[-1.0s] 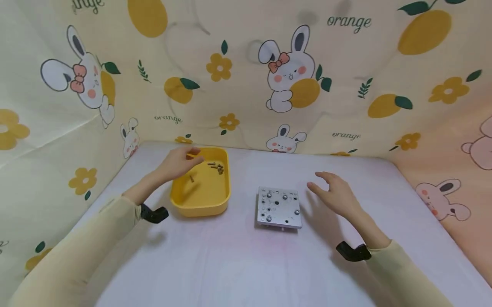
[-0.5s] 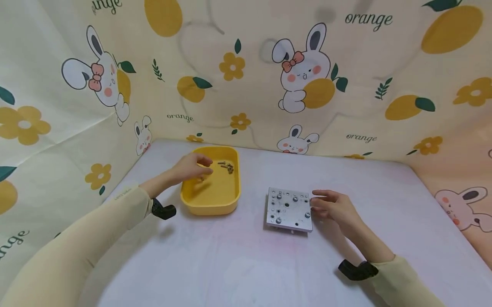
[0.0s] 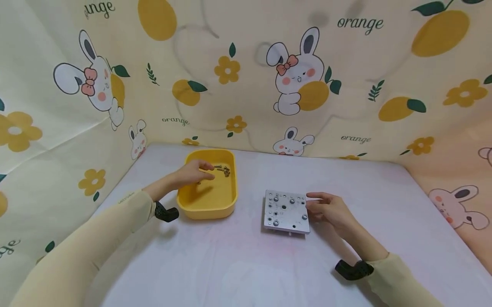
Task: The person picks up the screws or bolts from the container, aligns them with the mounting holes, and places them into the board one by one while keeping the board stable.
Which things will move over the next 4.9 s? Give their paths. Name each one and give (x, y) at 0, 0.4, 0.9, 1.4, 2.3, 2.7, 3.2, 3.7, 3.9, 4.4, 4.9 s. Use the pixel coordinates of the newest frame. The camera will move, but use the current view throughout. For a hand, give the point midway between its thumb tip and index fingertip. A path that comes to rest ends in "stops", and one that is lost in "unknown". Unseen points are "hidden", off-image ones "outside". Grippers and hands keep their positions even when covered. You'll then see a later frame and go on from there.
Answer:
small metal screw: hidden hidden (222, 188) (225, 192) (232, 199) (232, 195) (235, 170) (257, 178) (261, 191) (270, 206) (273, 209)
left hand: (218, 173) (220, 180) (227, 187) (232, 191) (236, 199) (236, 195) (241, 173) (263, 177) (270, 187) (277, 201) (280, 204)

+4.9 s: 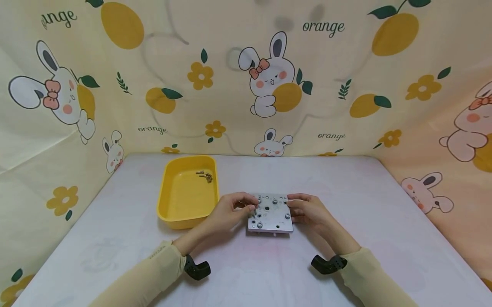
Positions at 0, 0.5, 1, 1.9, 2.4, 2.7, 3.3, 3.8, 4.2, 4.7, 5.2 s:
left hand: (261, 206) (266, 208) (265, 211) (262, 207) (240, 188) (211, 170) (208, 169) (213, 169) (214, 177) (214, 179) (217, 185)

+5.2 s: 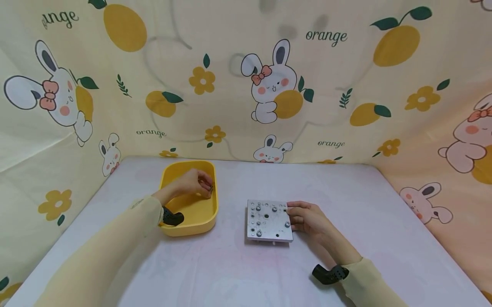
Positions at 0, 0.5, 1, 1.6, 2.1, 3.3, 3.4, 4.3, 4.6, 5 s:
large silver bolt: hidden hidden (211, 196) (209, 193) (244, 181) (267, 211) stops
left hand: (216, 190) (217, 193) (216, 196) (215, 189) (248, 180) (273, 206) (272, 207) stops

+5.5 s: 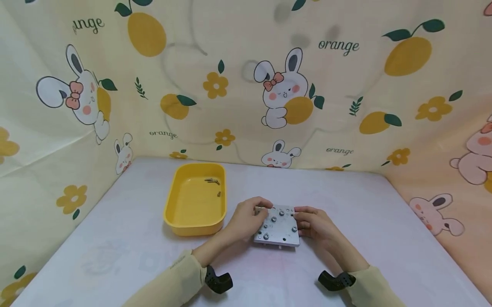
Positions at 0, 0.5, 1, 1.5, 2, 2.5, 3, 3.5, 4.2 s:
short metal screw: (219, 194) (219, 194) (219, 194) (219, 194) (219, 194) (221, 197) (221, 198) (220, 195) (231, 178)
left hand: (275, 208) (232, 179) (219, 177) (220, 187) (222, 190) (226, 195) (225, 197) (224, 195) (236, 176)

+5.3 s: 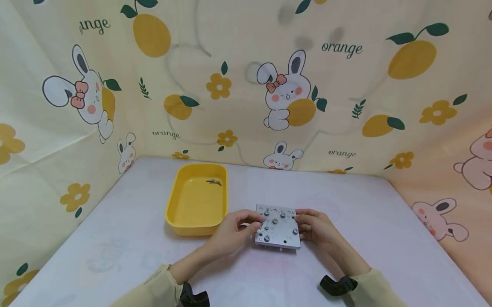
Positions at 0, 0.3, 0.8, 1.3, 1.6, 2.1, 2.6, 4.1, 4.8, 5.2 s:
left hand: (267, 223) (266, 227) (266, 229) (266, 229) (267, 231) (266, 230) (266, 231) (222, 169) (224, 182) (229, 186)

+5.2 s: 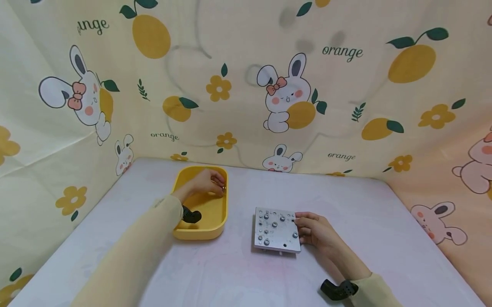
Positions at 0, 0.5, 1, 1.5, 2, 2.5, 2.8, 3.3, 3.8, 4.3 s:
small metal screw: hidden hidden (222, 191) (224, 189) (226, 165) (246, 179) (257, 194) (268, 217) (266, 218) (264, 219)
left hand: (228, 188) (228, 189) (228, 191) (229, 189) (229, 164) (250, 178) (262, 192) (273, 215) (271, 216) (269, 218)

